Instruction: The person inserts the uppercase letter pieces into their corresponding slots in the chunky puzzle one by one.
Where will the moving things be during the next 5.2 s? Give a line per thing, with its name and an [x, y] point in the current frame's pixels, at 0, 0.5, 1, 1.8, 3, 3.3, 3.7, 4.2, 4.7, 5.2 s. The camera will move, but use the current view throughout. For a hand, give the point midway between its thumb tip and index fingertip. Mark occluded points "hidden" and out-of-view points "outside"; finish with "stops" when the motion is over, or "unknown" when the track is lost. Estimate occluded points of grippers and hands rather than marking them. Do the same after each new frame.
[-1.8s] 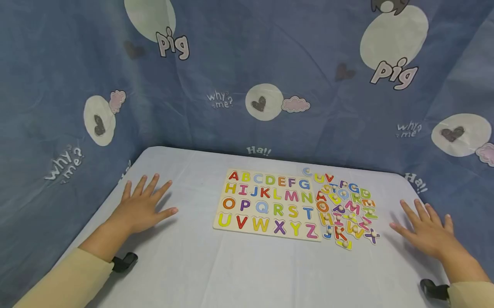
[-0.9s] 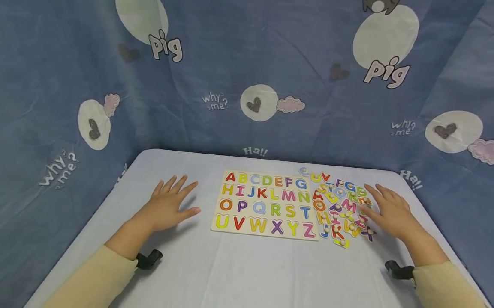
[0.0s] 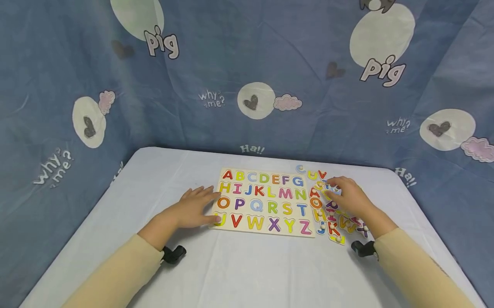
red letter A piece: [314, 192] [314, 192] [314, 194] [321, 185] [240, 167] [230, 171] [226, 175] stops
right hand: [317, 187] [306, 190] [305, 192] [314, 186] [233, 167] [225, 168] [220, 174] [220, 173] [222, 171] [233, 170]

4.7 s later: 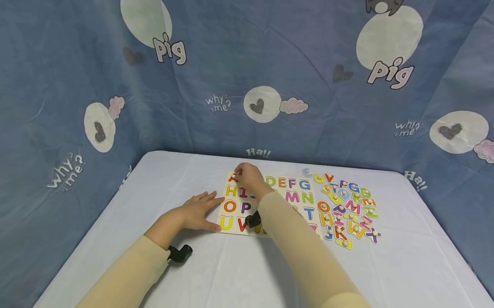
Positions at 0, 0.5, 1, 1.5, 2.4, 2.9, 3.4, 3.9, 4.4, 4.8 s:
yellow letter B piece: [335, 198] [335, 198] [335, 198] [335, 198] [335, 198] [335, 197] [333, 193] [318, 186] [281, 181] [256, 176]
right hand: [228, 174] [239, 173] [266, 177] [304, 189] [325, 196] [325, 197] [324, 192] [307, 187] [271, 180] [247, 176]

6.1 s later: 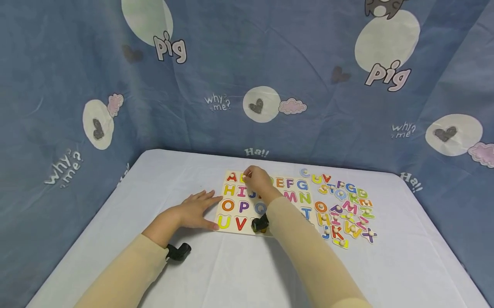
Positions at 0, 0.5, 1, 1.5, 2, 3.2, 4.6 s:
light blue letter C piece: [304, 172] [304, 172] [304, 172] [304, 172] [306, 172] [304, 170] [258, 179]
right hand: [237, 177] [243, 173] [271, 168] [293, 167] [298, 170] [297, 168] [252, 177]

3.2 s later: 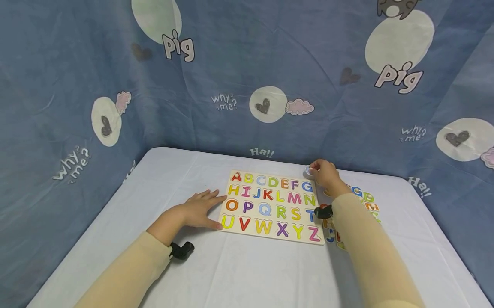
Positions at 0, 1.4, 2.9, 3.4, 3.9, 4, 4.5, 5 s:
light blue letter C piece: [310, 172] [264, 179] stops
right hand: [302, 169] [257, 178] [253, 179] [253, 179] [253, 180] [253, 180] [266, 175] [296, 175]

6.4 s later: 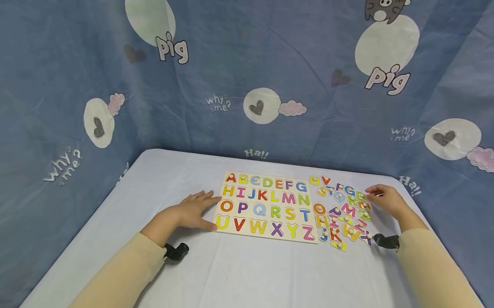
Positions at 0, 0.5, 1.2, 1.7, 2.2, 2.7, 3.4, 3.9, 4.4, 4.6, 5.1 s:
green letter D piece: [361, 197] [361, 196] [362, 195] [361, 189] [340, 187] [309, 185] [274, 182] [267, 182] stops
right hand: [356, 194] [351, 196] [354, 196] [352, 190] [331, 188] [300, 186] [268, 182] [260, 182] [260, 181] [261, 181] [281, 178]

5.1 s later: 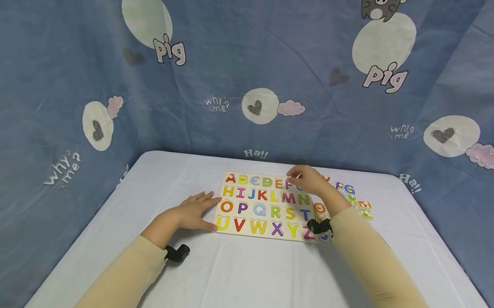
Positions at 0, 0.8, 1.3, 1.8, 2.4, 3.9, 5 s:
orange letter E piece: [364, 204] [364, 204] [364, 204] [364, 204] [364, 204] [323, 186] [280, 183]
right hand: [280, 178] [332, 193] [356, 201] [358, 203] [355, 204] [313, 186] [272, 185]

